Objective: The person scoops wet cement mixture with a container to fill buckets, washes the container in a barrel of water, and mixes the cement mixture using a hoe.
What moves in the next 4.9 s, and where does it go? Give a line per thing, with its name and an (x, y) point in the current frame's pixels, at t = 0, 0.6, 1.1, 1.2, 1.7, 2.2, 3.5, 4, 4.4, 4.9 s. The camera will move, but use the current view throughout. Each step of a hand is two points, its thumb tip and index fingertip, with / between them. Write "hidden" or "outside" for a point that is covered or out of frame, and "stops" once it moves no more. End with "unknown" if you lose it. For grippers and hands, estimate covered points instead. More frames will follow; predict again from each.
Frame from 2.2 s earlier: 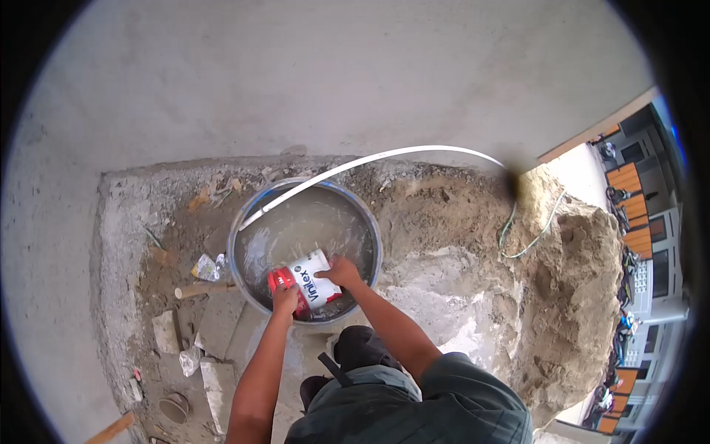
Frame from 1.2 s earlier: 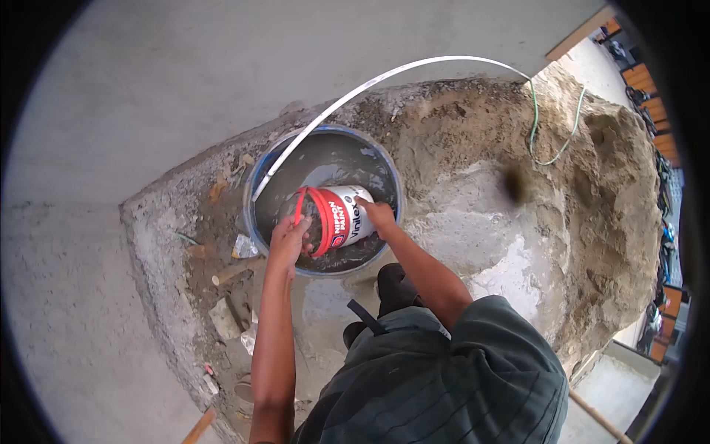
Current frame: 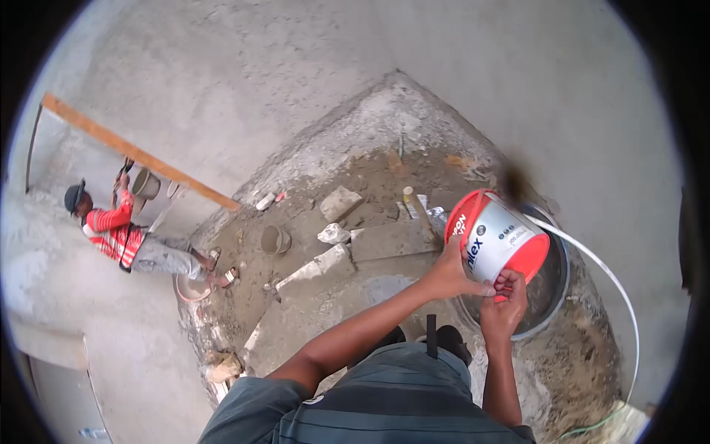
red and white paint pail: (496, 241) (274, 403) outside outside outside outside (243, 410) outside (391, 431) (355, 405)
left hand: (486, 293)/(461, 244) (314, 413)/(278, 417) outside outside outside outside (242, 422)/(231, 403) outside (377, 424)/(377, 424) (334, 394)/(333, 396)
right hand: (491, 285)/(499, 278) (329, 386)/(323, 379) (439, 356)/(442, 354) (436, 362)/(439, 359) (342, 356)/(341, 353) (255, 414)/(256, 411) outside outside (400, 431)/outside (366, 407)/(377, 416)

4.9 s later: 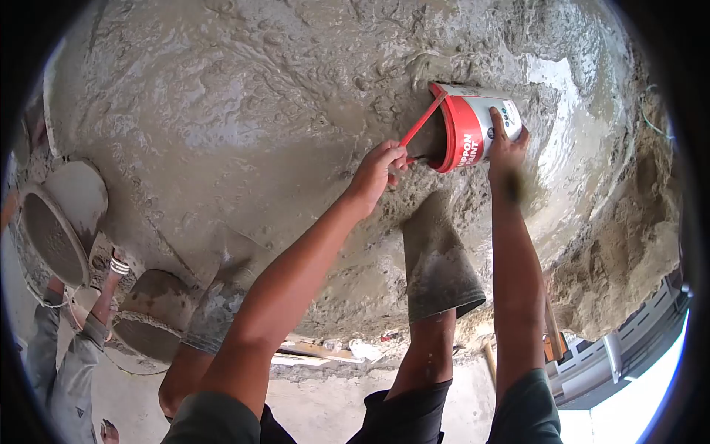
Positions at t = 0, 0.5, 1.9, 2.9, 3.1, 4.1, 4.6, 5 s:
red and white paint pail: (473, 128) (330, 181) hidden (513, 75) (426, 75) hidden (26, 309) hidden
left hand: (401, 146)/(404, 155) (318, 296)/(303, 284) (65, 366)/(66, 359) (460, 64)/(462, 78) (339, 96)/(344, 112) unknown
right hand: (489, 113)/(517, 121) (374, 124)/(381, 125) (72, 397)/(64, 398) (518, 81)/(551, 102) (437, 85)/(495, 92) (54, 327)/(43, 289) unknown

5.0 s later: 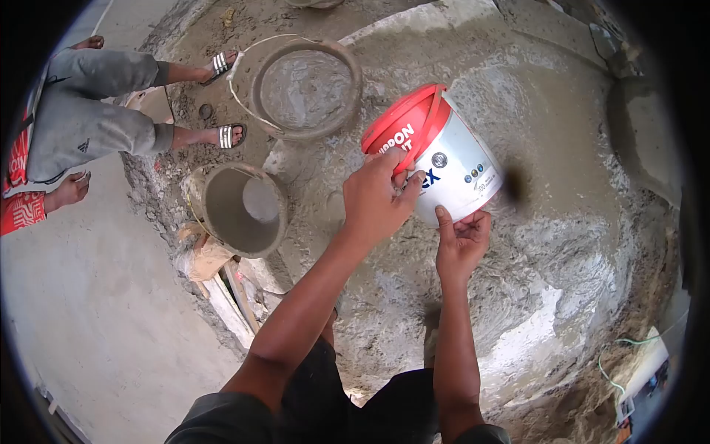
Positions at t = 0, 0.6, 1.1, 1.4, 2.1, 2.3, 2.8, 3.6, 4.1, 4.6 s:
red and white paint pail: (435, 155) (577, 185) (486, 161) (447, 207) (430, 276) (386, 260) (260, 213) (362, 237) (507, 265) (450, 273)
left hand: (418, 173)/(404, 175) (559, 185)/(559, 190) (455, 196)/(456, 198) (419, 256)/(420, 258) (410, 313)/(404, 309) (346, 310)/(337, 309) (210, 231)/(217, 234) (292, 253)/(295, 268) (479, 269)/(477, 276) (405, 290)/(404, 296)
right hand: (443, 205)/(460, 217) (585, 194)/(600, 202) (487, 154)/(518, 146) (444, 206)/(472, 190) (467, 262)/(473, 264) (437, 258)/(449, 247) (260, 227)/(283, 212) (352, 288)/(366, 284) (513, 259)/(535, 272) (446, 270)/(474, 278)

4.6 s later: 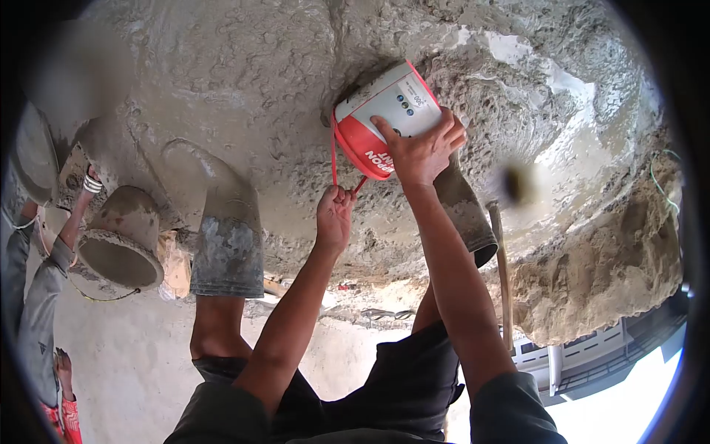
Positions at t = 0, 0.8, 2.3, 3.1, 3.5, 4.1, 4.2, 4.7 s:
red and white paint pail: (386, 120) (302, 275) (65, 251) (268, 162) (424, 315) hidden hidden hidden
left hand: (329, 189)/(334, 200) (320, 355)/(315, 351) (123, 211)/(127, 210) (300, 200)/(313, 192) (328, 315)/(367, 276) unknown
right hand: (373, 122)/(440, 108) (385, 174)/(394, 152) (95, 230)/(87, 241) (282, 202)/(274, 180) (373, 366)/(380, 362) unknown

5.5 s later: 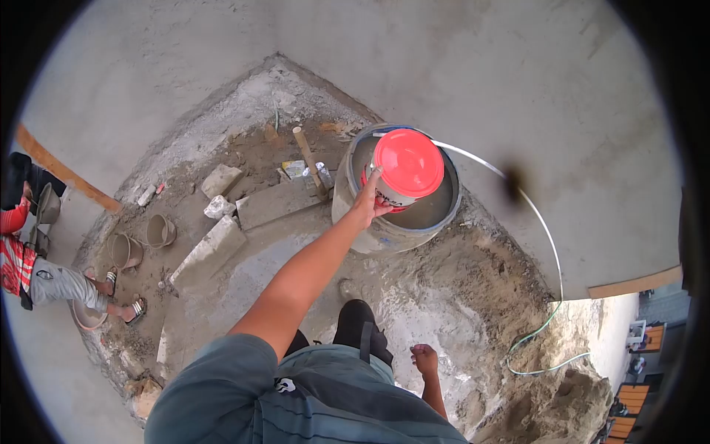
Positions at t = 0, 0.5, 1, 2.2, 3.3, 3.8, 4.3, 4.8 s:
red and white paint pail: (403, 170) (394, 184) (383, 174) hidden hidden hidden hidden hidden
hoe with wooden handle: outside outside outside outside (301, 437) (266, 426) (242, 439) (238, 442)
left hand: (378, 169)/(385, 186) (402, 182)/(393, 197) (291, 300)/(286, 302) outside (303, 434)/(303, 428) (262, 390)/(267, 388) (229, 400)/(239, 404) (239, 411)/(243, 409)
right hand: (412, 350)/(414, 349) (447, 262)/(450, 261) (362, 183)/(359, 170) (233, 330)/(234, 323) (291, 425)/(288, 419) (248, 376)/(247, 370) (227, 369)/(223, 371) (234, 412)/(237, 404)

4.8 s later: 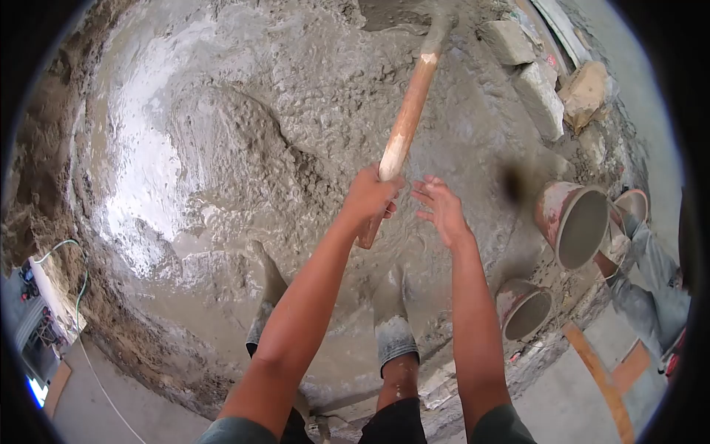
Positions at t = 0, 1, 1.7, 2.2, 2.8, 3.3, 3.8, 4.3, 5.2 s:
hoe with wooden handle: (412, 105) (437, 152) (419, 134) (411, 154) (380, 188) (490, 125) (453, 217) (468, 276) (467, 237)
left hand: (406, 184)/(393, 180) (376, 282)/(366, 277) (400, 302)/(392, 297) (376, 302)/(372, 293) (366, 340)/(359, 340) (406, 238)/(398, 228) (369, 328)/(361, 322) (360, 350)/(356, 344) (359, 332)/(354, 324)
right hand: (421, 175)/(414, 175) (412, 170)/(423, 165) (408, 152)/(410, 156) (397, 166)/(402, 163) (364, 206)/(373, 204) (476, 111)/(477, 115) (420, 203)/(422, 209) (432, 274)/(437, 273) (431, 223)/(431, 228)

